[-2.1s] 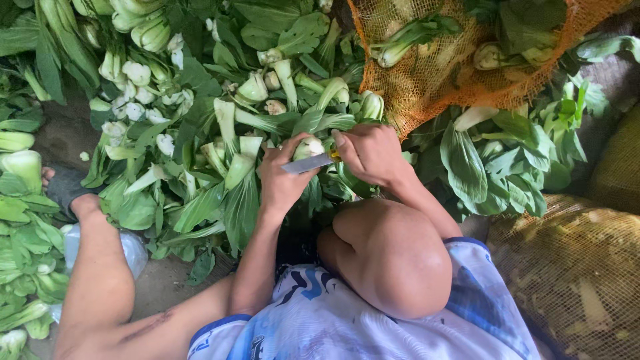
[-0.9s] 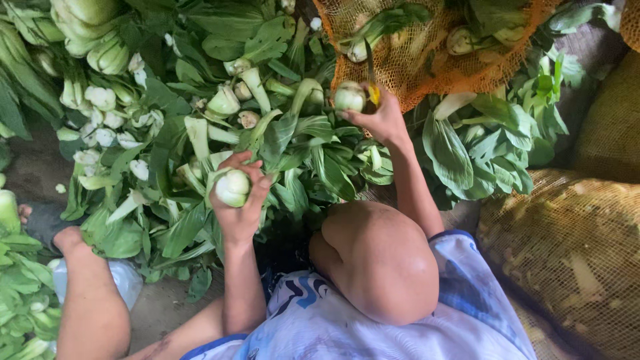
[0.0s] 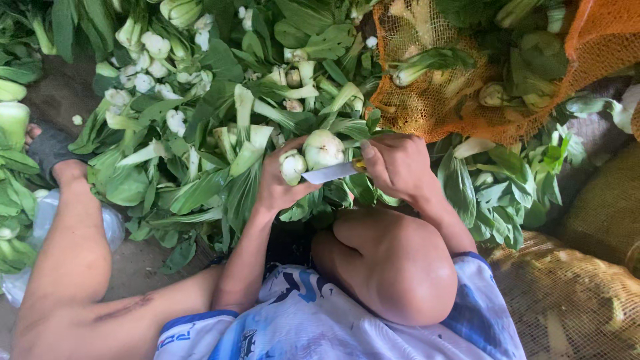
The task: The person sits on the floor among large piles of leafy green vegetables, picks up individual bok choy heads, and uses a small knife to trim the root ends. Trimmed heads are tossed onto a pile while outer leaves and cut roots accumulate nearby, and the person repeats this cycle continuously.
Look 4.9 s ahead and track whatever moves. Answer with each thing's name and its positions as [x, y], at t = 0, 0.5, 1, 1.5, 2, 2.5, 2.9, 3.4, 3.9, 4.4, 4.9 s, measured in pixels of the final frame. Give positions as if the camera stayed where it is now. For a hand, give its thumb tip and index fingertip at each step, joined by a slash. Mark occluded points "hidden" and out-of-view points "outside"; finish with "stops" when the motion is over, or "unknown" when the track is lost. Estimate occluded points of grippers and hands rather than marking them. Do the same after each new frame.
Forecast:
yellow-handled knife: [348, 168] [342, 159] [364, 138] [463, 105] [367, 77] [359, 103] [498, 62] [368, 155] [385, 201] [384, 165] [410, 112]
small bok choy head: [292, 167] [292, 168] [301, 165] [233, 158] [248, 162] [240, 161] [265, 186] [282, 204] [285, 207] [293, 196] [283, 167]
medium bok choy head: [323, 150] [321, 147] [332, 144] [417, 128] [277, 159] [267, 158] [305, 193] [300, 251] [306, 258] [313, 241] [309, 197]
plump bok choy head: [351, 99] [351, 99] [351, 99] [351, 99] [351, 99] [353, 116] [434, 101] [302, 213] [330, 220] [344, 201] [337, 159]
left hand: [321, 182]/[311, 141] [320, 177]/[311, 141] [327, 175]/[324, 145] [265, 157]/[237, 122] [272, 178]/[286, 147] [271, 181]/[285, 147] [304, 209]/[301, 166] [298, 247]/[320, 215] [292, 253]/[308, 221] [299, 244]/[321, 205] [308, 211]/[327, 166]
right hand: [367, 146]/[373, 161] [361, 137]/[367, 152] [358, 147]/[355, 135] [410, 141]/[407, 111] [361, 108]/[356, 79] [356, 138]/[354, 104] [413, 119]/[449, 52] [391, 199]/[362, 140] [402, 171]/[415, 178] [398, 139]/[404, 154] [390, 140]/[386, 125]

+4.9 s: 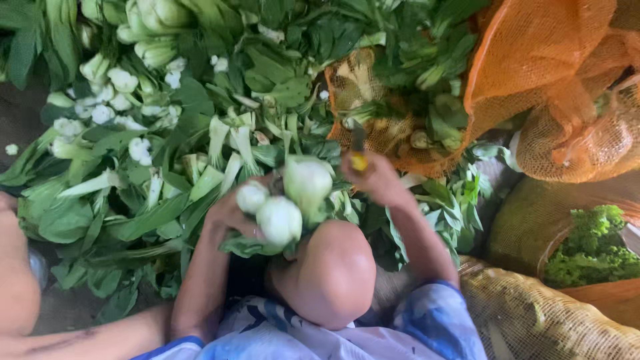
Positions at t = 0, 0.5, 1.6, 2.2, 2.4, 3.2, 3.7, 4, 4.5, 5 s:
yellow-handled knife: [358, 154] [368, 98] [323, 115] [321, 173] [345, 157] [341, 149] [337, 147] [327, 144] [318, 147] [298, 188]
small bok choy head: [252, 198] [221, 181] hidden hidden hidden hidden hidden hidden hidden hidden
medium bok choy head: [279, 220] [252, 175] hidden hidden hidden hidden hidden hidden hidden hidden
plump bok choy head: [307, 182] [337, 144] hidden hidden hidden hidden hidden hidden hidden hidden
slender bok choy head: hidden hidden hidden hidden hidden hidden [245, 121] [224, 190] [249, 186] [268, 185]
thick bok choy head: hidden hidden hidden hidden hidden hidden [250, 78] [206, 139] [216, 132] [216, 132]
left hand: [275, 238]/[292, 197] [250, 192]/[255, 158] outside [70, 208]/[52, 197] [69, 205]/[50, 193] [271, 103]/[257, 49] [209, 129]/[201, 108] [204, 216]/[177, 171] [250, 206]/[235, 169] [273, 199]/[261, 166]
right hand: [343, 176]/[340, 165] [363, 139]/[338, 127] [319, 121]/[305, 131] [315, 172]/[306, 176] [336, 160]/[326, 157] [333, 154]/[324, 154] [331, 154]/[323, 152] [321, 151]/[313, 150] [310, 155]/[304, 154] [309, 176]/[311, 183]

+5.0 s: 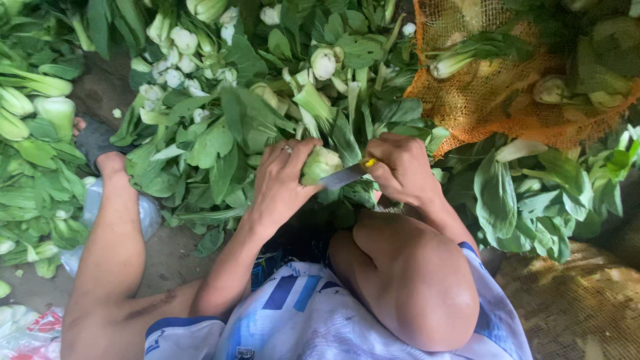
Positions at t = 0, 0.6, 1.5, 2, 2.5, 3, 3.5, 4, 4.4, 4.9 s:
yellow-handled knife: [358, 170] [346, 177] [382, 145] [540, 97] [476, 104] [334, 148] [329, 137] [437, 49] [384, 95] [431, 128]
slender bok choy head: [321, 165] [325, 165] [351, 160] [471, 127] [417, 131] [341, 158] [340, 144] [408, 95] [310, 152] hidden
thick bok choy head: [262, 102] [262, 102] hidden hidden [266, 111] [283, 137] [294, 145] [287, 108] [267, 144] hidden
left hand: [327, 181]/[313, 143] [327, 178]/[315, 145] [324, 142]/[321, 129] [237, 81]/[227, 70] [278, 132]/[238, 90] [306, 165]/[268, 115] [320, 169]/[279, 125] [278, 109]/[304, 92] [227, 118]/[242, 93] [44, 161]/[44, 135]
right hand: [371, 159]/[376, 162] [361, 151]/[374, 168] [356, 173]/[359, 139] [497, 127]/[485, 97] [417, 144]/[434, 110] [333, 165]/[341, 136] [336, 142]/[345, 116] [398, 96]/[398, 61] [364, 112]/[355, 102] [414, 126]/[410, 117]

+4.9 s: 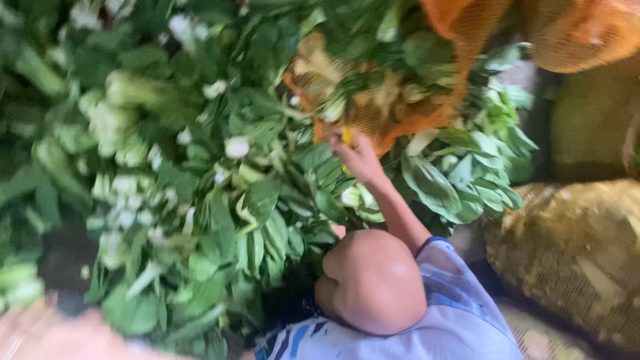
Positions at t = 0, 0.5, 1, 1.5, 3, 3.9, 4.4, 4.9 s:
yellow-handled knife: [346, 137] [318, 139] [315, 130] [285, 124] [82, 100] [44, 108] [129, 106] [190, 77]
large bok choy head: [138, 90] [138, 90] [137, 101] [70, 280] [143, 254] [141, 150] [185, 209] hidden
left hand: [28, 316]/[24, 293] [134, 129]/[101, 127] [149, 126]/[79, 105] [62, 308]/[54, 265] [178, 268]/[89, 246] [131, 219]/[83, 208] [105, 202]/[143, 164] outside
right hand: [332, 142]/[327, 137] [307, 148]/[306, 145] [307, 147]/[304, 144] [276, 145]/[268, 144] [63, 79]/[133, 66] [130, 196]/[98, 126] [134, 134]/[150, 115] [195, 106]/[201, 96]

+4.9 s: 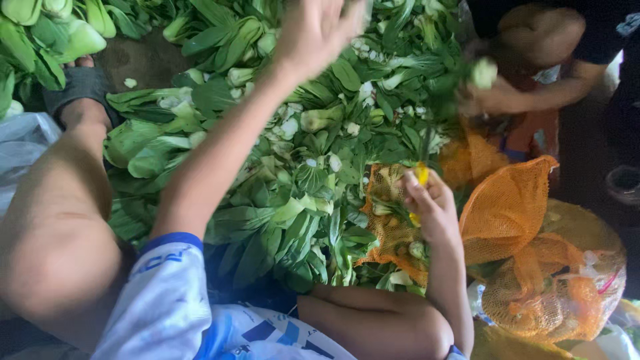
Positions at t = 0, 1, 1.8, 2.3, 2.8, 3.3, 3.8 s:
yellow-handled knife: [422, 170] [361, 195] [387, 170] [379, 177] [433, 197] [434, 196] [382, 193]
round-based bok choy head: hidden [319, 167] [338, 194] [353, 181] [404, 220] [405, 218] [373, 206]
pale green bok choy head: [303, 75] [303, 75] [303, 75] [303, 75] [303, 75] [313, 98] [320, 145]
left hand: [365, 29]/outside [341, 195]/[328, 142] [351, 227]/[349, 180] [350, 183]/[354, 172] [336, 159]/[325, 141] [310, 116]/[312, 80] [339, 167]/[332, 128]
right hand: [411, 178]/[406, 174] [387, 180]/[384, 196] [412, 160]/[408, 187] [351, 207]/[359, 169] [413, 234]/[401, 203] [405, 233]/[402, 203] [360, 217]/[378, 180]

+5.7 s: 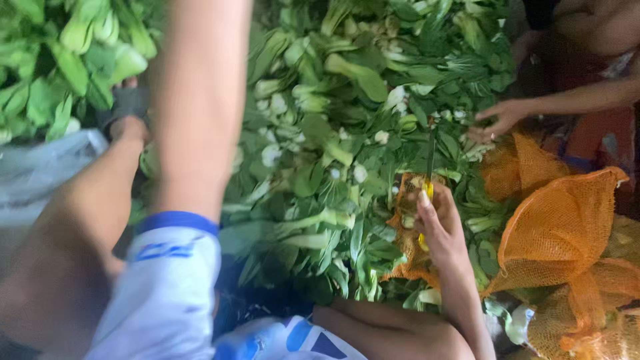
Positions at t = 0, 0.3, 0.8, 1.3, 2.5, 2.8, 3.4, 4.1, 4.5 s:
yellow-handled knife: [428, 185] [409, 195] [395, 201] [394, 154] [358, 165] [348, 223] [363, 212] [411, 204] [347, 224]
leafy bok choy head: hidden hidden hidden [406, 200] [334, 174] [327, 193] [332, 225] [390, 219] [354, 241]
thin bok choy head: hidden hidden hidden [374, 188] [301, 182] [293, 207] [299, 221] [308, 206] [316, 214]
left hand: outside [338, 80]/[325, 36] [305, 112]/[308, 88] [375, 200]/[390, 167] [333, 207]/[326, 159] [327, 232]/[324, 188] [326, 257]/[337, 226] [335, 219]/[320, 186] [339, 240]/[328, 216]
right hand: [425, 198]/[423, 187] [407, 211]/[402, 197] [394, 211]/[392, 203] [408, 157]/[386, 158] [355, 189]/[360, 166] [374, 206]/[376, 223] [386, 196]/[393, 212] [366, 241]/[392, 194] [341, 256]/[350, 217]

